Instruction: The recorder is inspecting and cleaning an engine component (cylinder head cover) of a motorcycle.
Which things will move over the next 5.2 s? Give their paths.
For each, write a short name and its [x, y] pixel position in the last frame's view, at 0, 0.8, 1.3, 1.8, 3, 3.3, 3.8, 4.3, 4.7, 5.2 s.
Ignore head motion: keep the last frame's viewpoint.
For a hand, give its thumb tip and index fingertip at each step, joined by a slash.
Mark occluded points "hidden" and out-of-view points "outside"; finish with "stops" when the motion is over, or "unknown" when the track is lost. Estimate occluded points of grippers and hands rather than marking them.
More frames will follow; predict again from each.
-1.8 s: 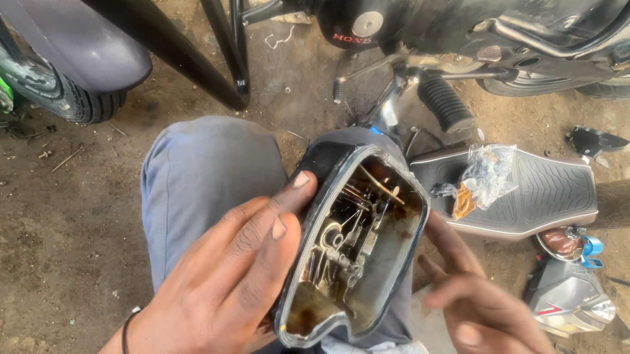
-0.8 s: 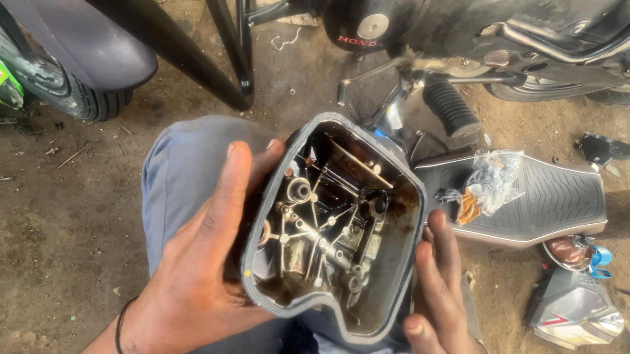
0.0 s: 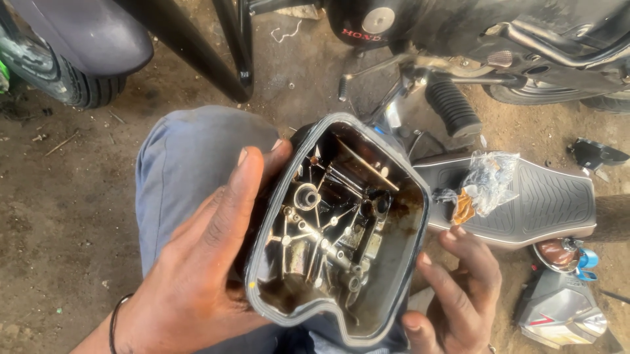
black cylinder head cover with grey gasket: [337, 228] [329, 231] [326, 233] [322, 235] [308, 222] [309, 223] [307, 222] [301, 226] [300, 222] [309, 230]
left hand: [317, 293]/[245, 145] [318, 297]/[249, 151] [315, 299]/[244, 150] [312, 302]/[243, 153] [315, 301]/[229, 137] [314, 296]/[225, 136] [310, 295]/[228, 138] [310, 296]/[217, 141] [308, 293]/[219, 135] [309, 300]/[225, 145]
right hand: [413, 329]/[422, 260] [450, 336]/[418, 287] [437, 321]/[420, 249] outside/[433, 286] [432, 257]/[453, 216] outside/[412, 265] [421, 338]/[414, 274] outside/[401, 284] [392, 346]/[397, 278] [427, 338]/[420, 292]

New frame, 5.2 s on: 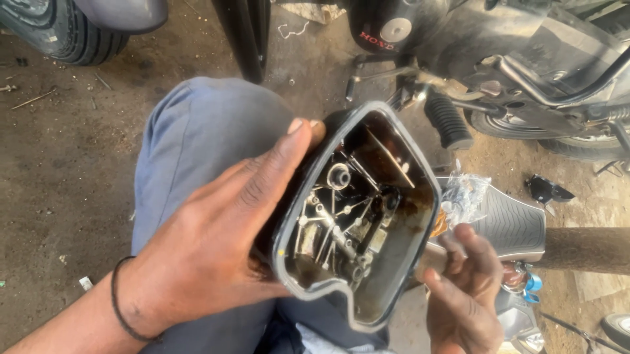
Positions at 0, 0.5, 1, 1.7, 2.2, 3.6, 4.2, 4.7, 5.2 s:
left hand: [332, 289]/[291, 118] [327, 284]/[285, 108] [328, 286]/[289, 110] [328, 280]/[293, 104] [326, 278]/[287, 98] [325, 284]/[293, 107] [330, 280]/[296, 108] [331, 275]/[298, 102] [332, 279]/[303, 110]
right hand: [430, 338]/[422, 294] [414, 343]/[409, 273] [445, 332]/[419, 276] [488, 327]/[441, 268] [421, 320]/[420, 253] [449, 306]/[437, 239] [486, 303]/[455, 234] [460, 292]/[442, 225] [476, 292]/[452, 216]

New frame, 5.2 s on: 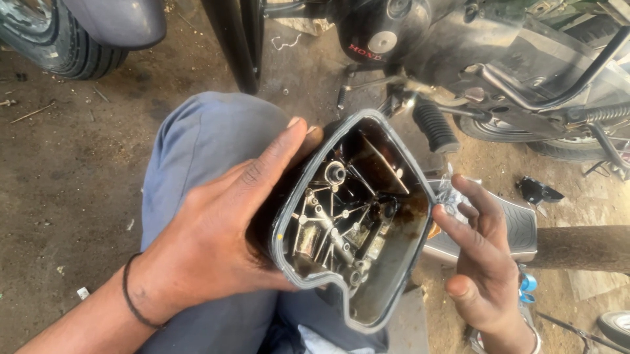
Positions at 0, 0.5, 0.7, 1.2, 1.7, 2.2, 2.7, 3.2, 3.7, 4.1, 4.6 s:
black cylinder head cover with grey gasket: [348, 219] [348, 219] [350, 222] [344, 221] [344, 226] [344, 225] [344, 231] [342, 230] [345, 236] [352, 240] [353, 239]
left hand: [325, 280]/[293, 118] [324, 278]/[291, 116] [326, 281]/[293, 118] [319, 280]/[287, 118] [319, 284]/[291, 125] [317, 282]/[294, 122] [316, 288]/[297, 128] [316, 292]/[297, 131] [314, 296]/[301, 139] [320, 296]/[303, 139] [318, 301]/[309, 143]
right hand: [463, 289]/[439, 218] [457, 280]/[436, 216] [489, 279]/[449, 223] [437, 274]/[435, 204] [428, 274]/[436, 195] [455, 271]/[432, 197] [433, 273]/[426, 189] [414, 264]/[425, 184] [407, 268]/[416, 185] [412, 270]/[424, 178] [413, 271]/[419, 177]

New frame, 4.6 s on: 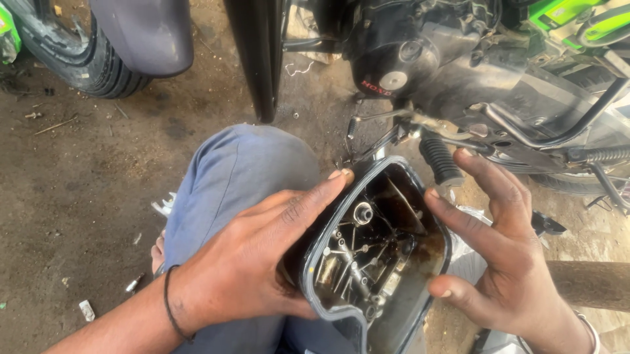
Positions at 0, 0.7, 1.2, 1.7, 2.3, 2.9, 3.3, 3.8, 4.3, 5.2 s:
black cylinder head cover with grey gasket: [372, 258] [374, 259] [375, 264] [376, 262] [377, 267] [367, 272] [369, 259] [379, 260] [365, 267] [336, 261]
left hand: [335, 316]/[336, 167] [334, 318]/[342, 174] [333, 323]/[345, 179] [320, 323]/[346, 183] [319, 328]/[374, 215] [361, 289]/[342, 196] [376, 248]/[358, 206] [380, 235]/[350, 211] [383, 224]/[368, 228] [384, 190]/[352, 179]
right hand: [427, 290]/[432, 202] [401, 295]/[432, 190] [404, 295]/[429, 173] [394, 300]/[422, 172] [459, 274]/[455, 143] [408, 237]/[383, 177] [409, 252]/[397, 195] [396, 242]/[384, 196] [407, 216]/[400, 172] [446, 218]/[392, 200]

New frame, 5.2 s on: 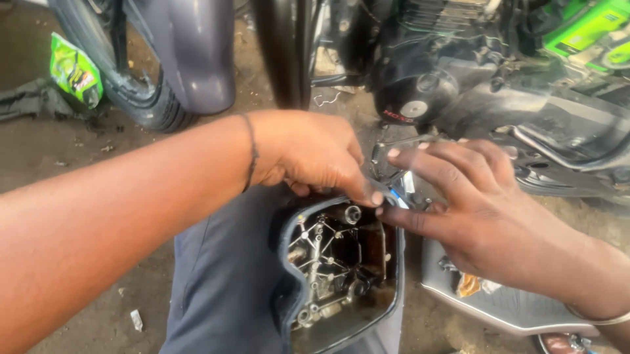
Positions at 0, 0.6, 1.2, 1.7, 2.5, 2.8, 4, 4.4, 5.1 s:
black cylinder head cover with grey gasket: [340, 270] [330, 269] [331, 268] [330, 266] [327, 267] [326, 269] [322, 268] [323, 267] [317, 261]
left hand: [381, 206]/[357, 197] [374, 207]/[344, 201] [377, 203]/[341, 199] [376, 202]/[340, 196] [366, 203]/[343, 186] [364, 204]/[339, 188] [360, 206]/[337, 193] [357, 206]/[335, 187] [349, 199]/[333, 185]
right hand: [449, 235]/[393, 216] [426, 247]/[395, 225] [420, 256]/[386, 221] [436, 269]/[403, 260] [412, 266]/[395, 238] [420, 251]/[398, 242] [399, 290]/[388, 224] [391, 308]/[391, 249] [393, 331]/[386, 247]

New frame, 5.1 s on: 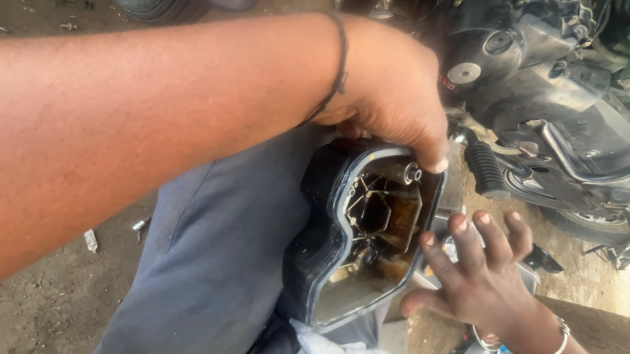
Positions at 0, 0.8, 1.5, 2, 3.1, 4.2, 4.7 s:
black cylinder head cover with grey gasket: [366, 231] [369, 226] [371, 222] [369, 225] [382, 232] [415, 217] [460, 200]
left hand: [436, 169]/[408, 147] [438, 159]/[409, 137] [438, 154]/[413, 138] [433, 156]/[408, 143] [454, 166]/[425, 142] [365, 239]/[370, 58] [398, 269]/[453, 73]
right hand: [402, 317]/[425, 232] [416, 295]/[424, 235] [422, 320]/[419, 243] [418, 312]/[423, 251] [375, 327]/[456, 250] [570, 244]/[475, 201] outside/[508, 303]

